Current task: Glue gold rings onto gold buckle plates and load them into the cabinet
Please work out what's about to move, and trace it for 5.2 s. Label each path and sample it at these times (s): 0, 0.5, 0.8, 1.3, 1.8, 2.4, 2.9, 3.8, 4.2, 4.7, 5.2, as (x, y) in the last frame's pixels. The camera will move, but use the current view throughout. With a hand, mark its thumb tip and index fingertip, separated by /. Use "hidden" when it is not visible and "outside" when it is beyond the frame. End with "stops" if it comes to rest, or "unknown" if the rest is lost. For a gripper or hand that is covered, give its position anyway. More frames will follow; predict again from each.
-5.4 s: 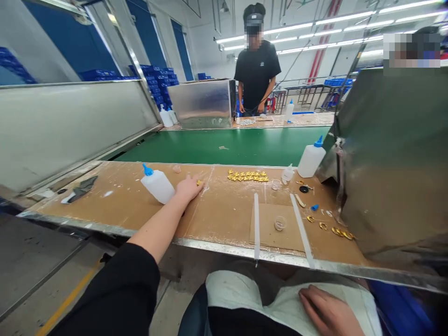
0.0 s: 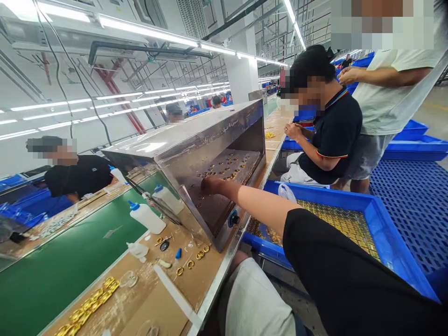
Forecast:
gold open ring: hidden (210, 193) (216, 238) outside outside outside outside outside outside outside outside
right hand: (201, 194)/(202, 190) (204, 195)/(211, 194) (208, 245)/(219, 240) outside outside outside outside outside outside outside outside

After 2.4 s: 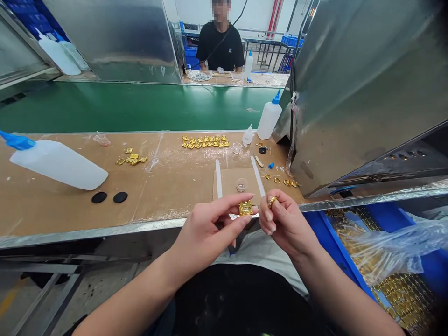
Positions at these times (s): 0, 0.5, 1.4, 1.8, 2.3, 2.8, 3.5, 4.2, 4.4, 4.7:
gold buckle plate: (245, 208) (250, 209) (252, 209) (250, 209) (251, 210) (259, 216) (252, 220) (244, 222) (245, 223) (249, 225)
gold open ring: (273, 202) (273, 207) (266, 211) (254, 214) (253, 215) (262, 214) (257, 226) (267, 218) (268, 221) (272, 224)
left hand: (249, 219)/(255, 198) (249, 220)/(258, 195) (250, 223)/(260, 197) (246, 219)/(257, 198) (247, 222)/(256, 201) (250, 229)/(264, 207) (248, 229)/(258, 212) (248, 234)/(247, 217) (248, 234)/(249, 216) (249, 238)/(254, 216)
right hand: (272, 201)/(271, 205) (278, 200)/(277, 218) (272, 208)/(270, 222) (257, 222)/(253, 224) (257, 221)/(253, 223) (262, 226)/(253, 223) (260, 234)/(258, 233) (269, 213)/(270, 227) (269, 214)/(274, 230) (269, 218)/(276, 231)

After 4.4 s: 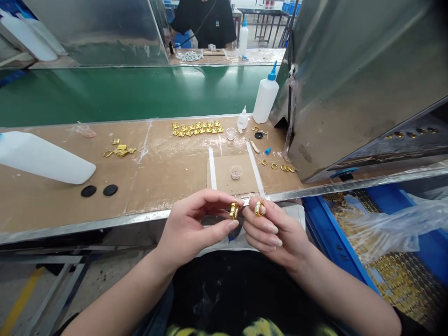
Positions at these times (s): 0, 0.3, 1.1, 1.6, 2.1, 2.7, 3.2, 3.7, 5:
gold buckle plate: (233, 211) (238, 213) (235, 218) (235, 221) (235, 221) (234, 210) (225, 194) (225, 196) (223, 131)
gold open ring: (258, 208) (262, 212) (241, 221) (235, 220) (234, 218) (236, 211) (228, 190) (228, 193) (227, 135)
left hand: (237, 223)/(237, 204) (239, 226)/(242, 204) (232, 228)/(239, 210) (228, 224)/(240, 213) (228, 225)/(239, 213) (233, 220)/(234, 203) (228, 196)/(229, 192) (227, 198)/(223, 192) (223, 129)/(226, 132)
right hand: (259, 201)/(264, 218) (259, 205)/(267, 218) (246, 211)/(249, 231) (250, 212)/(247, 233) (248, 212)/(245, 231) (251, 201)/(239, 218) (252, 200)/(228, 195) (236, 213)/(223, 199) (230, 135)/(223, 129)

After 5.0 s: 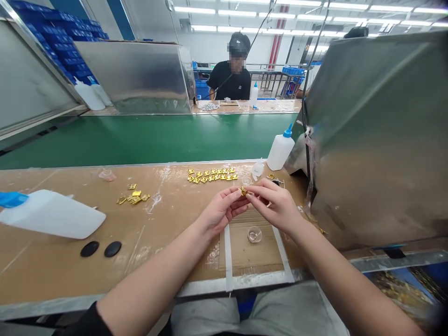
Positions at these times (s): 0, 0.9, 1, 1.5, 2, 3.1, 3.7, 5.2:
gold buckle plate: (242, 191) (234, 187) (234, 186) (237, 188) (238, 189) stops
gold open ring: (245, 191) (241, 220) stops
left hand: (244, 191)/(244, 191) (237, 187)/(234, 186) (236, 186)/(234, 184) (240, 189)/(236, 186) (241, 189)/(240, 187) (243, 193)/(242, 189) stops
right hand: (250, 197)/(243, 190) (252, 187)/(251, 184) (251, 186)/(249, 185) (250, 181)/(248, 181) (256, 173)/(256, 176) (249, 181)/(249, 183) (246, 183)/(247, 183) (249, 179)/(247, 181)

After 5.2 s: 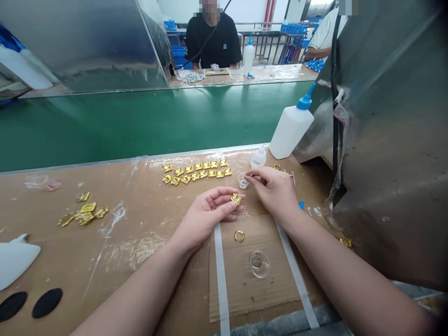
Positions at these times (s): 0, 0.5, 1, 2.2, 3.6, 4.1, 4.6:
thin glue applicator stick: (247, 177) (247, 177) (250, 188) (246, 193) (247, 192) (246, 192) (256, 178)
right hand: (248, 177)/(245, 179) (248, 177)/(245, 178) (253, 184)/(253, 184) (246, 192)/(247, 194) (248, 189)/(248, 192) (247, 191)/(247, 194) (257, 178)/(255, 180)

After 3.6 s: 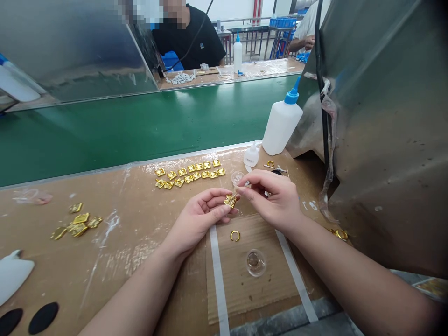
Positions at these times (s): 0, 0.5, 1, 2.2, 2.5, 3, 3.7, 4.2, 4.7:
gold buckle plate: (230, 201) (230, 200) (229, 201) (206, 186) (207, 187) (207, 189) (206, 198) (216, 203) (218, 198)
gold open ring: (235, 236) (235, 236) (235, 236) (235, 236) (234, 236) (232, 230) (233, 219) (232, 207) (232, 197)
thin glue applicator stick: (237, 191) (237, 192) (246, 177) hidden hidden hidden hidden hidden hidden
left hand: (233, 206)/(232, 195) (232, 206)/(231, 195) (232, 205)/(231, 195) (208, 190)/(207, 178) (209, 192)/(208, 179) (209, 196)/(208, 181) (211, 205)/(205, 189) (222, 214)/(218, 189) (222, 208)/(220, 188)
right hand: (238, 188)/(239, 191) (237, 190)/(238, 193) (247, 176)/(246, 178) (237, 245)/(237, 235) (239, 238)/(237, 237) (234, 236)/(234, 233) (235, 219)/(219, 216) (231, 206)/(230, 191) (231, 204)/(238, 195)

